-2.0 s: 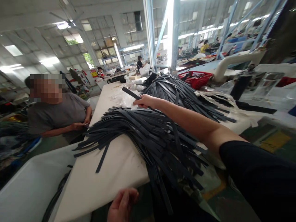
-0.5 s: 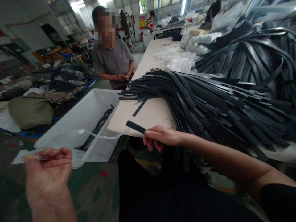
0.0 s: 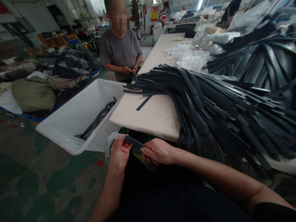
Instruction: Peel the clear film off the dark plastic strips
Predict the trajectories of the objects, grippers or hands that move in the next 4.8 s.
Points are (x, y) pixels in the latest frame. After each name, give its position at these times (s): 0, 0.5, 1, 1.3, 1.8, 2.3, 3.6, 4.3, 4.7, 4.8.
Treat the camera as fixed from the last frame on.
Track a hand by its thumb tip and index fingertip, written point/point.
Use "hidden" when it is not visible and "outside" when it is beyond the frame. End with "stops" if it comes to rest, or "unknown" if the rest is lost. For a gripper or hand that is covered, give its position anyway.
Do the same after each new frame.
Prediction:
dark plastic strip: (135, 143) (133, 144) (129, 145) (129, 144) (128, 145) (139, 151) (143, 176) (152, 175) (145, 152) (147, 151)
clear film sleeve: (112, 139) (116, 139) (108, 140) (104, 141) (116, 140) (120, 143) (140, 174) (152, 175) (146, 158) (147, 158)
left hand: (121, 134)/(120, 137) (124, 138)/(123, 139) (123, 142)/(124, 143) (123, 141)/(124, 143) (127, 144)/(128, 146) (122, 142)/(122, 144) (105, 150)/(106, 146) (143, 156)/(146, 154) (141, 141)/(140, 134) (143, 139)/(143, 134)
right hand: (142, 150)/(147, 160) (137, 150)/(143, 160) (139, 151)/(129, 143) (141, 147)/(131, 137) (137, 147)/(130, 136) (142, 165)/(133, 154) (170, 169)/(165, 177) (158, 119)/(150, 122) (143, 123)/(134, 125) (142, 124)/(134, 126)

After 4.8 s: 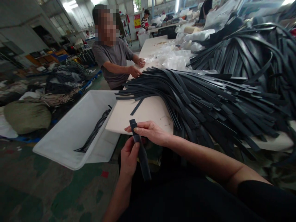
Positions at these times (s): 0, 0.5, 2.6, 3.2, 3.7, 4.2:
dark plastic strip: (142, 154) (148, 145) hidden hidden hidden hidden
clear film sleeve: (143, 160) (150, 154) hidden hidden hidden hidden
left hand: (138, 143)/(138, 138) (148, 158)/(152, 158) unknown
right hand: (133, 129)/(126, 131) (140, 118)/(135, 122) (159, 103)/(152, 93) (205, 73)/(205, 69) (198, 60)/(191, 60) (150, 95)/(140, 98)

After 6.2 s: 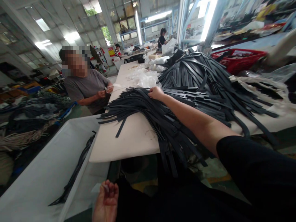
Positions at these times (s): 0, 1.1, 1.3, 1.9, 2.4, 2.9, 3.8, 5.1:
clear film sleeve: (97, 189) (106, 164) (118, 167) (99, 171) (96, 172) (90, 177) (104, 177) (117, 171)
dark plastic strip: hidden (142, 184) (141, 178) (126, 163) (124, 169) (124, 172) (123, 173) (134, 172)
left hand: (103, 190)/(103, 186) (109, 156)/(111, 158) (124, 163)/(124, 163) (97, 170)/(99, 170) (96, 168)/(98, 170) (106, 171)/(106, 172) (116, 173)/(116, 173) (118, 170)/(120, 170)
right hand: (146, 94)/(147, 94) (181, 190)/(172, 187) (155, 194)/(148, 189) (139, 168)/(136, 170) (139, 171)/(142, 177) (133, 175)/(124, 167) (128, 171)/(119, 163) (140, 169)/(126, 183)

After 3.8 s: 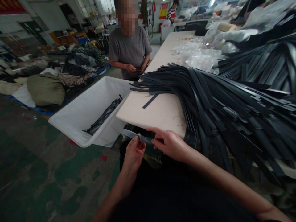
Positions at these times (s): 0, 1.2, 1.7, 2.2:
clear film sleeve: (129, 134) (138, 136) (151, 145) (143, 174)
dark plastic strip: (146, 140) (157, 145) (152, 146) (152, 182)
left hand: (139, 136)/(138, 136) (140, 135)/(141, 136) (131, 134)/(137, 133) (122, 137)/(123, 136)
right hand: (152, 141)/(145, 131) (169, 146)/(154, 150) unknown

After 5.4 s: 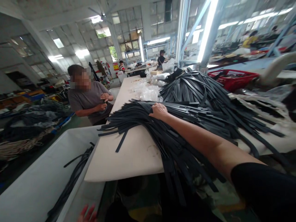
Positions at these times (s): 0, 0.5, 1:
right hand: (150, 115)/(153, 110) (150, 109)/(152, 107) (154, 101)/(155, 103)

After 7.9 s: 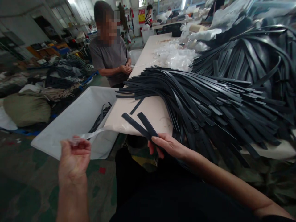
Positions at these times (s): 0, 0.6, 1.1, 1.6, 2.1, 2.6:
bunch of dark plastic strips: (149, 133) (142, 148) (142, 147) (140, 147) (143, 151) (143, 155)
clear film sleeve: (90, 134) (105, 137) (107, 141) (116, 142) (115, 144) (111, 141)
left hand: (60, 137)/(70, 142) (106, 136)/(108, 140) (111, 139)/(112, 142) (122, 143)/(122, 145) (123, 146)/(124, 144) (119, 146)/(120, 149)
right hand: (151, 139)/(149, 148) (147, 157)/(153, 164) (147, 154)/(151, 161) (142, 156)/(146, 162) (147, 155)/(149, 160) (146, 161)/(145, 163)

